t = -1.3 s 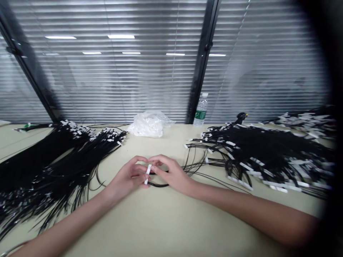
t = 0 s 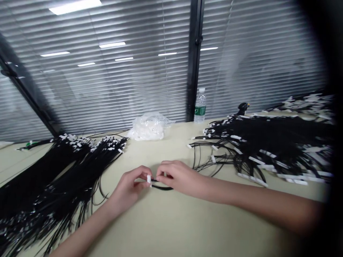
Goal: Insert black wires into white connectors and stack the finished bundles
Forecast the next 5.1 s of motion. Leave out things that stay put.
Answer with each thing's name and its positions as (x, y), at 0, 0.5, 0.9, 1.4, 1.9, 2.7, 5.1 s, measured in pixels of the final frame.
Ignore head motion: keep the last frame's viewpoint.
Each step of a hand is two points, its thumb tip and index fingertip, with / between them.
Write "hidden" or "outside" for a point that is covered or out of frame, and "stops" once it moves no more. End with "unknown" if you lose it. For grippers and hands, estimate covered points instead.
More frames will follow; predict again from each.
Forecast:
black wire bundle with white connectors: (153, 185) (154, 188) (156, 188) (157, 189) (156, 188) (158, 193) (163, 198)
left hand: (149, 182)/(152, 179) (149, 186)/(152, 183) (151, 186)/(154, 186) (152, 186)/(153, 185) (152, 184)/(154, 182) (155, 188)/(155, 186) (157, 190)/(151, 179)
right hand: (160, 177)/(161, 182) (161, 188)/(161, 188) (162, 188)/(161, 188) (161, 187)/(163, 188) (162, 185)/(162, 186) (173, 191)/(174, 191) (167, 176)/(163, 178)

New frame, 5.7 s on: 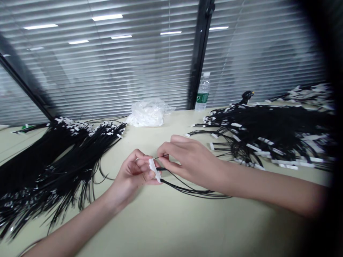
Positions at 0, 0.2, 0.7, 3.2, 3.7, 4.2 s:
black wire bundle with white connectors: (162, 179) (162, 180) (161, 179) (152, 167) stops
left hand: (156, 171)/(148, 164) (156, 172)/(149, 164) (155, 172)/(152, 163) (149, 164)/(147, 155) stops

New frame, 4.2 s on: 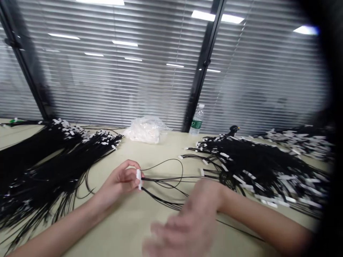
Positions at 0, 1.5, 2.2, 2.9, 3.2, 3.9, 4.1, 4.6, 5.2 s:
black wire bundle with white connectors: (145, 183) (146, 187) (148, 187) (148, 188) (148, 187) (149, 187) (149, 188) (152, 195) (152, 195)
left hand: (143, 180)/(141, 171) (143, 182)/(141, 172) (143, 180)/(141, 173) (145, 182)/(143, 174) (144, 180)/(142, 171) (143, 179)/(141, 170) (143, 180)/(143, 171) (147, 189)/(145, 177) (148, 189)/(146, 178)
right hand: (165, 230)/(146, 223) (160, 180)/(160, 181) (163, 178)/(163, 180) (161, 176)/(161, 178) (179, 169)/(174, 171) (266, 96)/(262, 96) (224, 115)/(213, 112) (158, 176)/(159, 179) (158, 178)/(160, 181)

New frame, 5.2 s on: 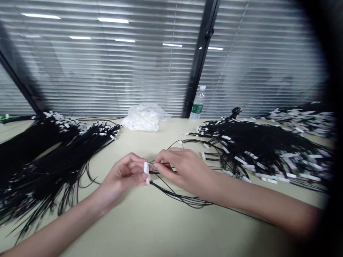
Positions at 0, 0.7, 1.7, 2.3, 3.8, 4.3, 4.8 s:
black wire bundle with white connectors: (153, 181) (153, 181) (149, 175) (149, 177) (148, 174) (147, 173) (150, 177)
left hand: (148, 175)/(146, 166) (148, 177)/(146, 168) (145, 170)/(144, 161) (147, 169)/(147, 161) (143, 168)/(142, 159) (141, 166)/(140, 158) (146, 171)/(143, 160)
right hand: (157, 164)/(160, 167) (161, 165)/(161, 173) (171, 146)/(172, 142) (176, 131)/(173, 136) (160, 161)/(160, 166) (260, 70)/(249, 66) (175, 147)/(168, 150)

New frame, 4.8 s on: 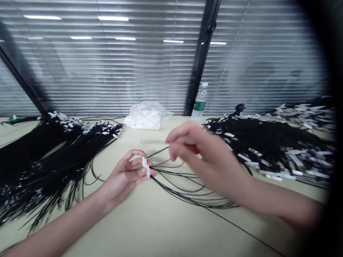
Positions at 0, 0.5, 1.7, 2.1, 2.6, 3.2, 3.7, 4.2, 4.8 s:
black wire bundle with white connectors: (153, 174) (153, 176) (154, 177) (154, 178) (154, 176) (147, 170) (146, 174) (145, 174) (139, 174)
left hand: (149, 169)/(146, 158) (149, 171)/(145, 160) (151, 173)/(148, 164) (149, 173)/(149, 162) (150, 172)/(148, 166) (142, 160)/(144, 152) (143, 161)/(146, 152) (144, 156)/(149, 151) (142, 157)/(141, 150)
right hand: (177, 144)/(170, 147) (164, 156)/(164, 157) (160, 169)/(160, 168) (162, 168)/(161, 170) (161, 167)/(160, 167) (167, 148)/(168, 151) (177, 149)/(168, 148) (180, 133)/(173, 131) (156, 189)/(155, 188)

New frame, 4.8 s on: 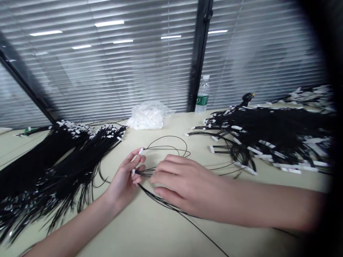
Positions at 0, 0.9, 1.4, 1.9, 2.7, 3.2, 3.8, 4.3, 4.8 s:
black wire bundle with white connectors: (141, 175) (150, 179) (151, 178) (153, 178) (141, 172) (141, 172) (141, 172) (147, 180) (149, 186)
left hand: (144, 158)/(144, 151) (154, 161)/(155, 152) (153, 160)/(153, 152) (153, 159)/(153, 153) (141, 156)/(138, 151) (143, 155)/(141, 151) (143, 156)/(141, 152) (148, 157)/(147, 150) (152, 161)/(151, 153)
right hand: (159, 190)/(158, 188) (161, 179)/(160, 183) (163, 179)/(162, 179) (162, 174)/(164, 182) (205, 142)/(191, 142) (220, 74)/(202, 53) (229, 76)/(227, 63) (168, 154)/(167, 157) (171, 157)/(170, 158)

